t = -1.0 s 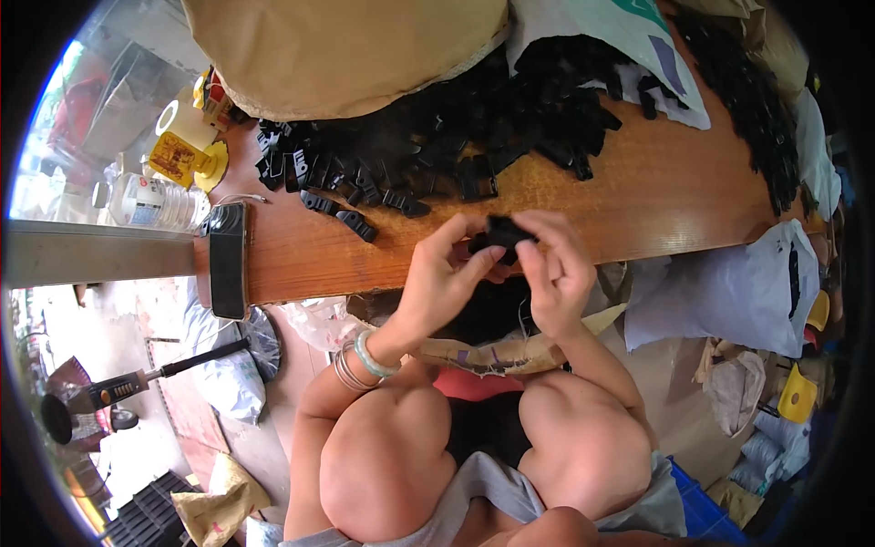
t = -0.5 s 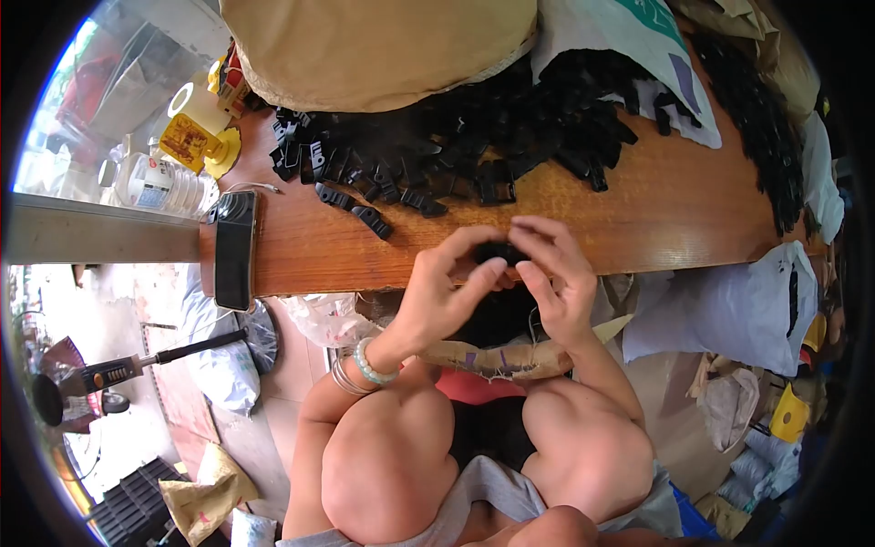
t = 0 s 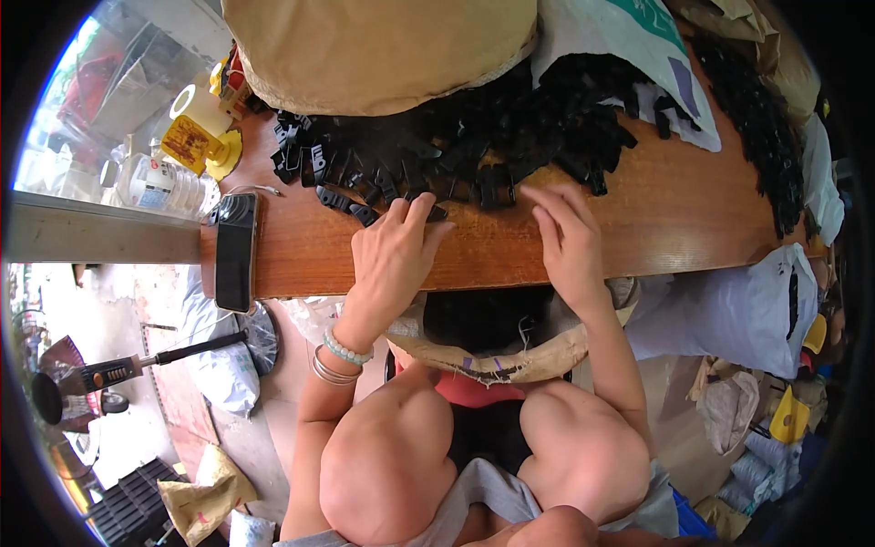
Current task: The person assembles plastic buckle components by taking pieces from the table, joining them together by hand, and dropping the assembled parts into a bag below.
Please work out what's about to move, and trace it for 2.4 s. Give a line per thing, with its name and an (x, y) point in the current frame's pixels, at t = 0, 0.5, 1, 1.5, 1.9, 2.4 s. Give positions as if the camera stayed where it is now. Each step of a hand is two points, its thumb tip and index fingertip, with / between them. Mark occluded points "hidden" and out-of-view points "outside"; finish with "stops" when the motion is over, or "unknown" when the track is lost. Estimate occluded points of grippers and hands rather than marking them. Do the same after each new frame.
black plastic buckle half: (432, 212) (443, 233) (479, 252) (483, 252) hidden hidden
black plastic buckle half: (365, 216) (365, 216) (365, 216) (365, 216) (370, 223) (417, 239)
black plastic buckle piece: (595, 182) (595, 182) (595, 182) (595, 182) (595, 182) (562, 204)
left hand: (443, 219)/(433, 198) (448, 245)/(437, 207) (483, 267)/(482, 232) (480, 266)/(478, 226) (369, 213)/(356, 224) (447, 246)/(409, 198)
right hand: (528, 214)/(523, 196) (534, 194)/(522, 168) (491, 263)/(496, 235) (486, 270)/(489, 226) (529, 234)/(527, 224) (560, 220)/(569, 198)

